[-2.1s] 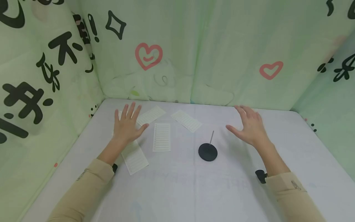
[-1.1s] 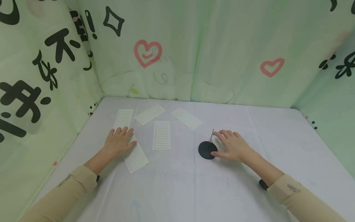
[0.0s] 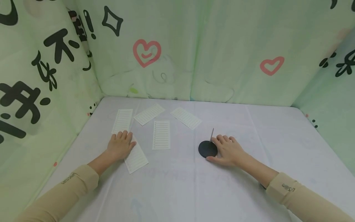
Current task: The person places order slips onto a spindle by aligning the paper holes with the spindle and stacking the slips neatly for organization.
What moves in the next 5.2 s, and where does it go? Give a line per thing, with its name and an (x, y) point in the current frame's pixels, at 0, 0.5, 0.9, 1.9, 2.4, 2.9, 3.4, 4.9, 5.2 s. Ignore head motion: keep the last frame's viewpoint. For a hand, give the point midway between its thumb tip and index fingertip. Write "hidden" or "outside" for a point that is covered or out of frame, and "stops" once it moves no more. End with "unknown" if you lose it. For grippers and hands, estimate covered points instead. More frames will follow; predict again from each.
white lined order slip: (135, 157) (134, 157) (134, 156) (133, 155) (136, 150) (149, 147) (171, 143) (205, 146) (208, 149)
left hand: (139, 138) (139, 139) (139, 139) (138, 133) (141, 130) (150, 127) (163, 126) (197, 125) (202, 125)

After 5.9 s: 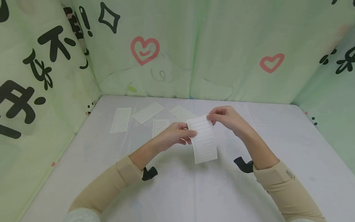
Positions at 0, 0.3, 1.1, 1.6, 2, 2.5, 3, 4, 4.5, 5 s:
white lined order slip: (202, 139) (201, 136) (195, 135) (195, 137) (195, 138) (196, 139) (195, 146) (193, 154) stops
left hand: (201, 134) (200, 142) (188, 139) (187, 140) (187, 142) (188, 143) (187, 147) (185, 156) (183, 155) (170, 137)
right hand: (212, 118) (215, 115) (219, 121) (219, 126) (218, 127) (218, 128) (218, 137) (214, 145) (214, 145) unknown

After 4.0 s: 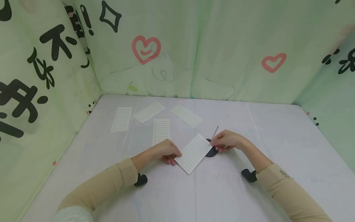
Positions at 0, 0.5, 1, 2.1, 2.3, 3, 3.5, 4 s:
left hand: (186, 155) (184, 155) (170, 137) (164, 120) stops

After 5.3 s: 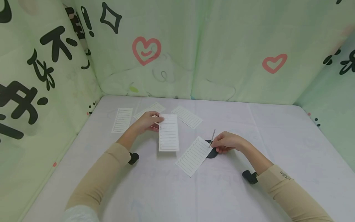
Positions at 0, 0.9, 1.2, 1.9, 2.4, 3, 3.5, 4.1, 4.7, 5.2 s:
white lined order slip: (169, 133) (189, 141) (197, 145) (198, 149) (198, 141) (199, 142) (200, 143) stops
left hand: (168, 119) (191, 123) (200, 126) (201, 132) (192, 147) (189, 150) stops
right hand: (216, 146) (225, 125) (225, 124) (218, 130) (221, 127) (221, 128) (222, 129) (221, 130) (221, 130) (222, 133)

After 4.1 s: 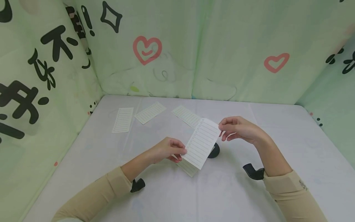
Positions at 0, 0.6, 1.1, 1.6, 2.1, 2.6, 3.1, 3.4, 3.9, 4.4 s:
white lined order slip: (201, 143) (202, 142) (201, 145) (197, 151) (196, 155) stops
left hand: (191, 151) (192, 150) (191, 151) (187, 156) (186, 158) (186, 160) (186, 160) (181, 150) (174, 117) (181, 111)
right hand: (222, 130) (222, 130) (223, 133) (219, 141) (218, 145) stops

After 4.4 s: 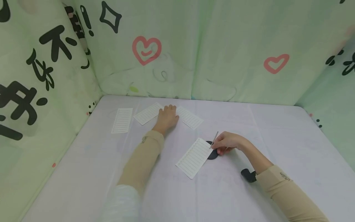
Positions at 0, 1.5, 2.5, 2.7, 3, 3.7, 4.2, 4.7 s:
white lined order slip: (189, 118) (189, 117) (190, 117) (189, 114) (189, 114) (188, 130) (192, 135) (203, 148)
left hand: (181, 111) (183, 112) (182, 107) (182, 106) (181, 106) (181, 118) (185, 121) (197, 128)
right hand: (217, 148) (217, 148) (217, 148) (217, 148) (217, 148) (217, 148) (222, 137) (224, 125)

